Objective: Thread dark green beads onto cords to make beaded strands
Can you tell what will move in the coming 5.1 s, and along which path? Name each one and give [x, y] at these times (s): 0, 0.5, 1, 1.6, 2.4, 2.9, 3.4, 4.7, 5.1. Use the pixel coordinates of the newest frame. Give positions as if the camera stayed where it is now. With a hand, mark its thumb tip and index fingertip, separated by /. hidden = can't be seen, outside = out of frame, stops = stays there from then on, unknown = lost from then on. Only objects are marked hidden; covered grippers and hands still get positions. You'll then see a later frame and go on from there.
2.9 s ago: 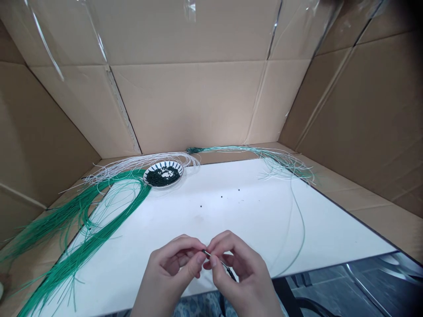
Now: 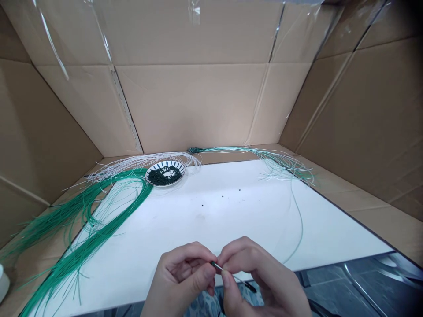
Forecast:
dark green bead: [213, 263] [213, 269] [214, 270] [216, 274] [216, 274] [217, 277] [213, 269] [218, 270] [217, 269]
left hand: [220, 266]/[215, 265] [222, 273]/[215, 268] [222, 271]/[217, 271] [220, 274]/[219, 276] [221, 275]/[219, 276] [224, 278]/[222, 280] [221, 270]/[217, 273] [220, 269]/[220, 273] [212, 267]/[218, 275]

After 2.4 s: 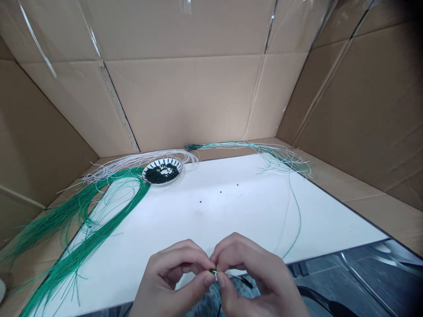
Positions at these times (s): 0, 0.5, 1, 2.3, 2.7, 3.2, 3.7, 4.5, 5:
thin pale cord with dark green beads: [237, 276] [238, 278] [233, 267] [235, 267] [235, 269] [236, 271] [239, 273] [222, 283] [220, 284]
left hand: [217, 271]/[216, 272] [220, 274]/[218, 276] [216, 266]/[214, 269] [216, 265]/[216, 269] [209, 263]/[215, 270] [210, 267]/[218, 279] [210, 268]/[219, 280] [216, 258]/[215, 269] [208, 264]/[213, 277]
right hand: [220, 273]/[220, 287] [227, 281]/[224, 291] [214, 265]/[210, 271] [220, 267]/[212, 273] [220, 268]/[211, 276] [223, 274]/[213, 281] [219, 273]/[209, 277] [221, 263]/[220, 282] [222, 267]/[218, 283]

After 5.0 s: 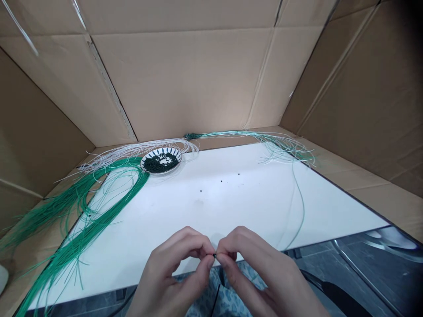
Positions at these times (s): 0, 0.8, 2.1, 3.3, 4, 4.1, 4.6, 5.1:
thin pale cord with dark green beads: [221, 272] [225, 278] [224, 256] [221, 244] [223, 247] [223, 246] [224, 252] [225, 253]
dark green bead: [215, 255] [222, 266] [217, 235] [215, 237] [218, 239] [218, 239] [219, 242] [220, 243]
left hand: [209, 252]/[214, 265] [214, 263]/[219, 277] [220, 240]/[221, 248] [217, 238]/[218, 240] [223, 236]/[224, 248] [223, 237]/[224, 248] [225, 241]/[223, 248] [227, 242]/[224, 247]
right hand: [224, 256]/[219, 271] [229, 266]/[232, 281] [216, 237]/[223, 240] [224, 243]/[217, 251] [225, 243]/[223, 259] [226, 242]/[225, 259] [231, 247]/[231, 264] [233, 249]/[231, 261]

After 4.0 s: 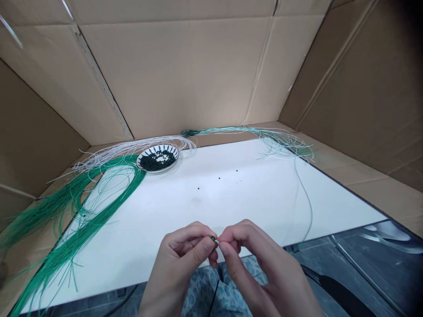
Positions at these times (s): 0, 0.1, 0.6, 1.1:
right hand: [221, 242]/[219, 259] [222, 241]/[221, 259] [228, 246]/[227, 264] [230, 248]/[228, 261]

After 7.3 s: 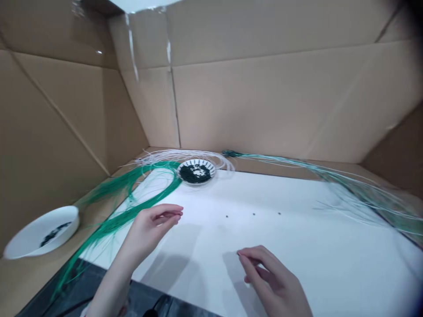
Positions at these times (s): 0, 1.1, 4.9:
left hand: [179, 215]/[181, 214] [211, 168]/[211, 164] [251, 295]/[244, 305]
right hand: [241, 255]/[240, 265] [252, 255]/[247, 267] unknown

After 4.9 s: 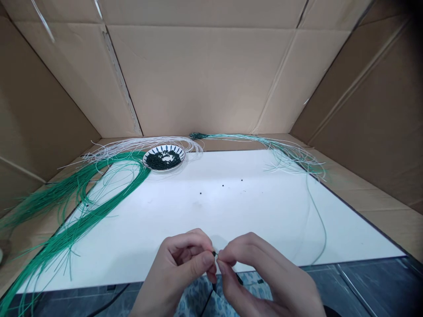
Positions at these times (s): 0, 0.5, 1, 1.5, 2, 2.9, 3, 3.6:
thin pale cord with dark green beads: [235, 272] [237, 276] [239, 276] [240, 273] [213, 243] stops
dark green bead: [214, 254] [217, 258] [218, 254] [216, 251] [207, 241] [210, 241] [210, 241] [209, 245]
left hand: [220, 252]/[216, 262] [224, 258]/[218, 265] [222, 251]/[221, 263] [224, 246]/[221, 256] [209, 242]/[210, 243] unknown

